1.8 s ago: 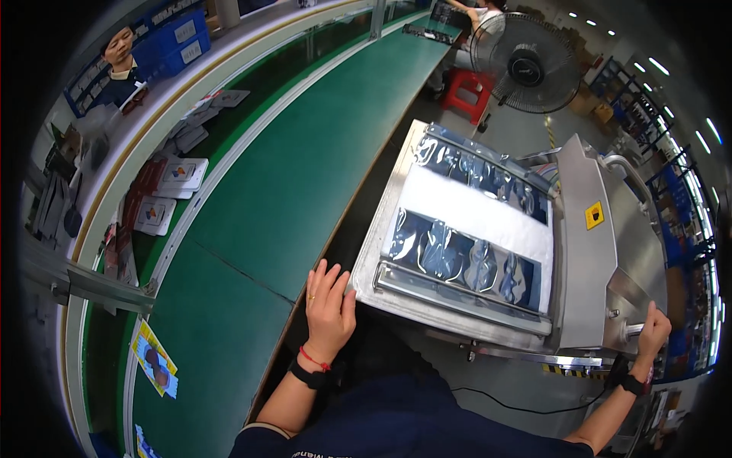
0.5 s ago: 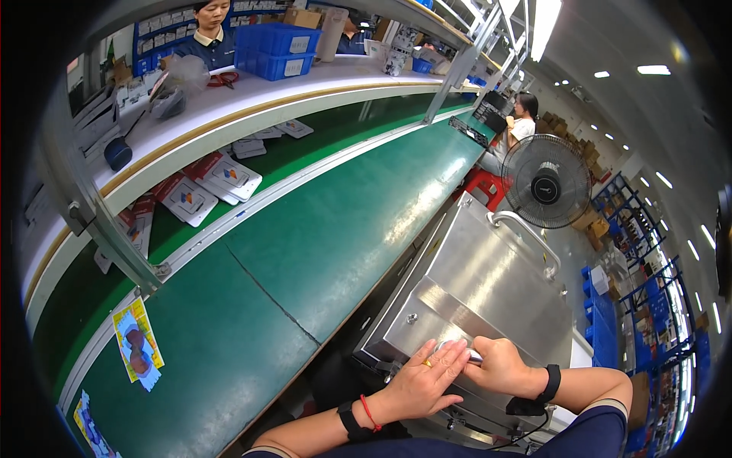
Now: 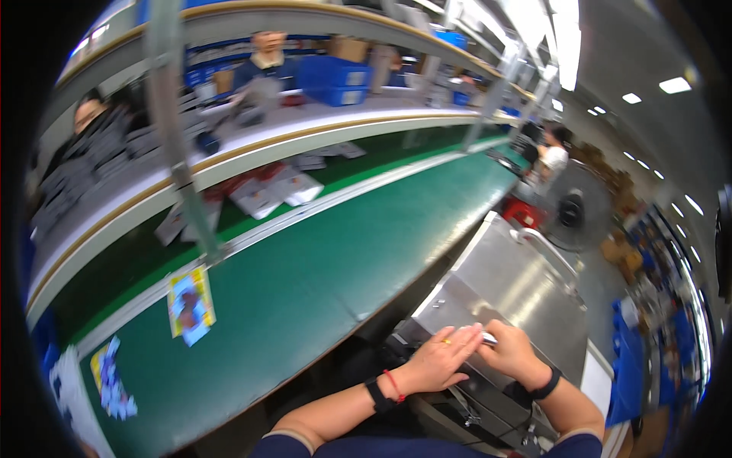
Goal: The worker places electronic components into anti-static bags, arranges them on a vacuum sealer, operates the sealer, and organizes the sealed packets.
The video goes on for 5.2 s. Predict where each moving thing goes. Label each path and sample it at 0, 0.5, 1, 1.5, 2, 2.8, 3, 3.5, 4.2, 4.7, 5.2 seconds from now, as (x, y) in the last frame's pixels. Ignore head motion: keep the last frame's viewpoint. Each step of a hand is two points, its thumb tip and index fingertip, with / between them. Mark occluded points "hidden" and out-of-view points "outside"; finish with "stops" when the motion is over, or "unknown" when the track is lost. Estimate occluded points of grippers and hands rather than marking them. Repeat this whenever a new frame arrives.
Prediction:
stainless steel vacuum sealer lid: (509, 307) (499, 303) (489, 296) (489, 296) (512, 313) (515, 314) (515, 310) (514, 310) (500, 295) (471, 280) (475, 275)
left hand: (465, 376)/(479, 336) (334, 283)/(341, 278) (277, 270)/(287, 269) (278, 268)/(288, 268) (270, 276)/(279, 273) stops
right hand: (476, 346)/(487, 339) (490, 336)/(512, 333) (492, 336)/(512, 326) (490, 337)/(515, 339) (486, 342)/(512, 350) (483, 341)/(510, 352) (483, 341)/(510, 351) (484, 341)/(511, 352) (488, 338)/(514, 350) (488, 332)/(518, 338) (490, 333)/(520, 342)

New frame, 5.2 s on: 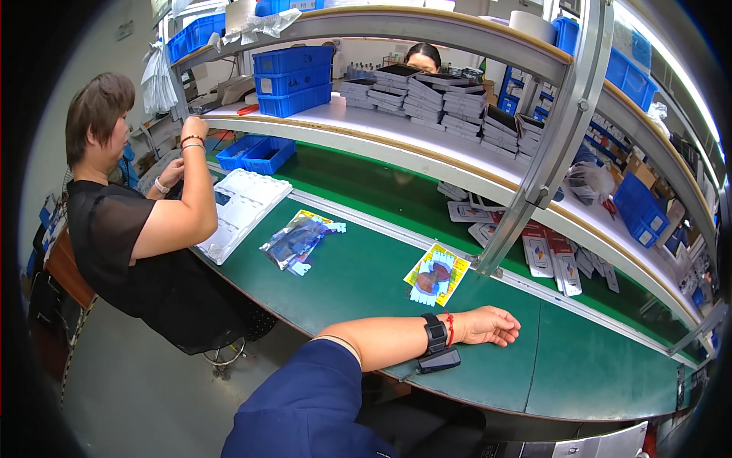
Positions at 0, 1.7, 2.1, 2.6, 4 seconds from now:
stainless steel vacuum sealer lid: (604, 445) (598, 447) (598, 448) (598, 449) outside

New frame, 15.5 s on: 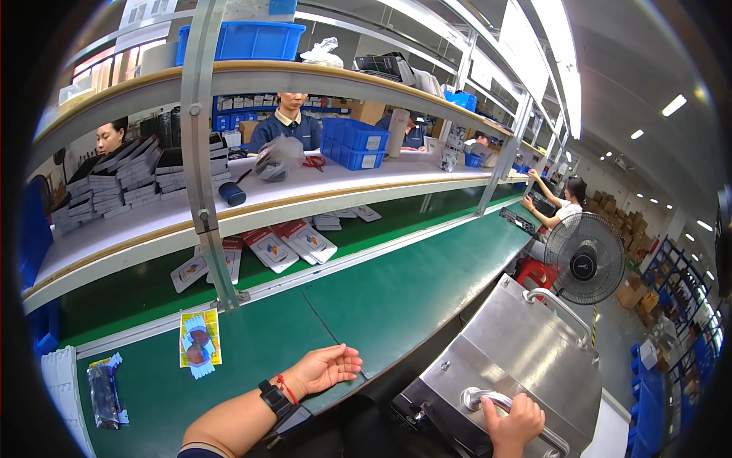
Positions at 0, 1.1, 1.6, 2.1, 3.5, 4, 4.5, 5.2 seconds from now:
stainless steel vacuum sealer lid: (518, 364) (521, 362) (521, 362) (521, 363) (524, 366) (523, 366) (524, 364) (537, 365)
right hand: (485, 401)/(513, 412) (485, 400)/(513, 411) (485, 400)/(513, 411) (484, 401)/(512, 411) (483, 401)/(511, 414) (483, 401)/(511, 413) (484, 400)/(512, 412) (510, 398)/(540, 409)

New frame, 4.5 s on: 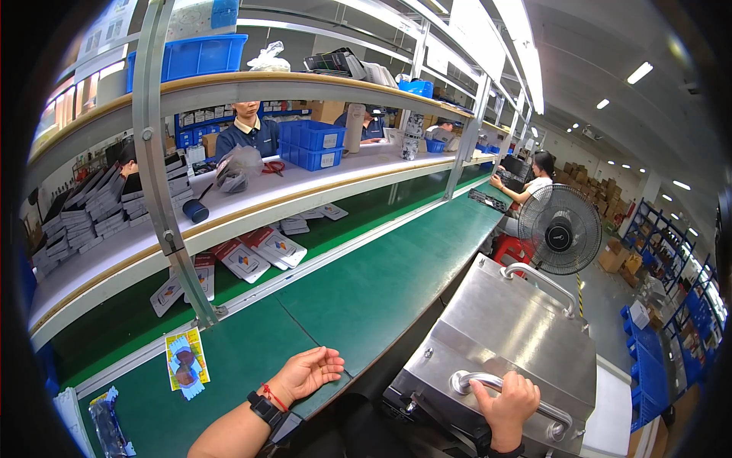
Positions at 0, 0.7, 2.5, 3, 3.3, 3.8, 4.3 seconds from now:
stainless steel vacuum sealer lid: (511, 342) (524, 342) (598, 381) stops
anti-static bag with component: hidden hidden (440, 374) (442, 375) (447, 373) (457, 373) (436, 404)
thin metal bag clamp bar: hidden hidden (486, 393) (470, 423) (473, 423) (508, 436) (508, 436)
right hand: (475, 384)/(506, 393) (500, 380)/(533, 387) (486, 414)/(492, 405) (475, 443)/(482, 437) (487, 432)/(493, 429) (472, 397)/(474, 385) (461, 404)/(454, 412)

